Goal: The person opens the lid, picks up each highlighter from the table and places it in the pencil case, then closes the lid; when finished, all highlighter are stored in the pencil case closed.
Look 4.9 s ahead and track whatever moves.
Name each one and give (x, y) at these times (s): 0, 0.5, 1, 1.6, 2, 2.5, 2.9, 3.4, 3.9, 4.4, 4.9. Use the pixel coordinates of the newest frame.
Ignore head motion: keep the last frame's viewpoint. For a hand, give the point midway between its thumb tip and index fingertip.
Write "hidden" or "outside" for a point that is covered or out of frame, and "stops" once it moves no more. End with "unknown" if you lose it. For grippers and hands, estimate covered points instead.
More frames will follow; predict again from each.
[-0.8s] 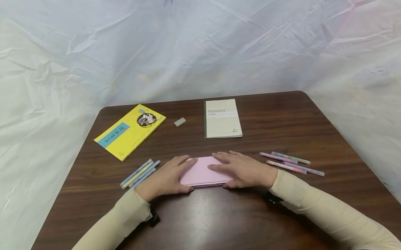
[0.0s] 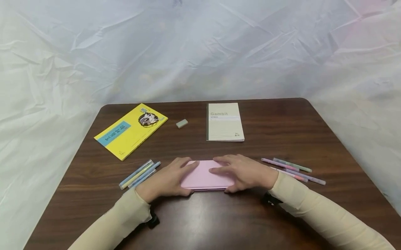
pink pencil case: (210, 175) (210, 175) (211, 174) (212, 176) (214, 172) (215, 166) stops
left hand: (197, 178) (197, 179) (197, 179) (195, 178) (188, 171) (192, 175) (193, 178) stops
right hand: (219, 183) (219, 183) (221, 180) (225, 176) (228, 155) (224, 141) (223, 142) (223, 141) (252, 145) (306, 175) (305, 181)

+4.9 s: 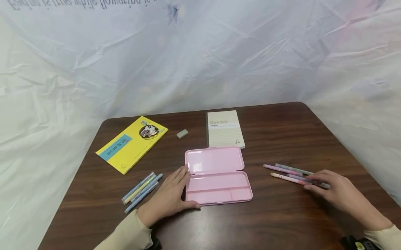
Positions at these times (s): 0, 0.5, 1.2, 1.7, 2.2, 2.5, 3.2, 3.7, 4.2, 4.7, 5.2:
white and orange highlighter: (291, 179) (291, 179) (290, 180) (278, 171) (217, 173) (210, 178) stops
right hand: (309, 186) (307, 188) (306, 189) (293, 179) (235, 175) (221, 180) (218, 181) (217, 182) (218, 183) (222, 181) (277, 171)

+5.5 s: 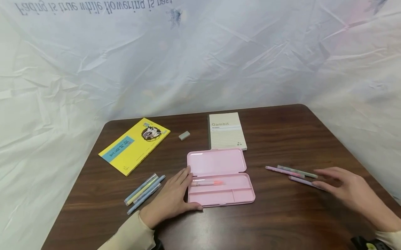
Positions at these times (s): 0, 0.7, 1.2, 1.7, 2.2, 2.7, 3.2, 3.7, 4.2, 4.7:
purple highlighter: (309, 183) (309, 183) (309, 183) (309, 184) (309, 184) (309, 184) (304, 174) (261, 166) (217, 176) (213, 182)
right hand: (317, 179) (324, 188) (323, 189) (322, 189) (322, 190) (322, 190) (317, 180) (269, 171) (230, 178) (218, 185)

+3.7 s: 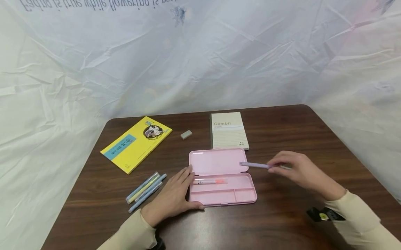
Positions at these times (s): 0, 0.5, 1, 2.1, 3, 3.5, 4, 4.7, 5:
purple highlighter: (264, 166) (219, 175) (215, 181) (214, 184) (212, 184) stops
right hand: (272, 171) (233, 178) (220, 185) (219, 186) (221, 187) (220, 187) (221, 186) (282, 169) (302, 171)

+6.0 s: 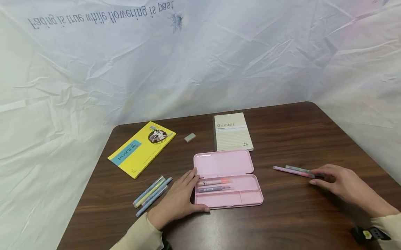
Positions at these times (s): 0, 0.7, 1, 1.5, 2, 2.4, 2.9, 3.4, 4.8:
pink highlighter: (294, 172) (293, 172) (293, 173) (294, 174) (293, 174) (282, 168) (233, 173) (218, 185) (218, 185)
right hand: (315, 178) (310, 180) (310, 181) (311, 181) (310, 181) (299, 175) (248, 176) (231, 185) (228, 186)

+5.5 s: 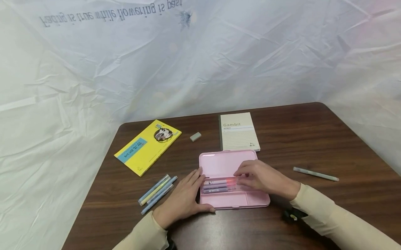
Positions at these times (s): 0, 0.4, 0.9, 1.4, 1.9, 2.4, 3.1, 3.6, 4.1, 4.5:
green highlighter: (316, 174) (316, 174) (316, 174) (316, 174) (316, 174) (316, 174) (325, 170) (323, 169) (315, 163) (274, 169)
right hand: (238, 182) (258, 171) (303, 167) (331, 173) (331, 176) (330, 177) (332, 180) (333, 179) (318, 167) (270, 168)

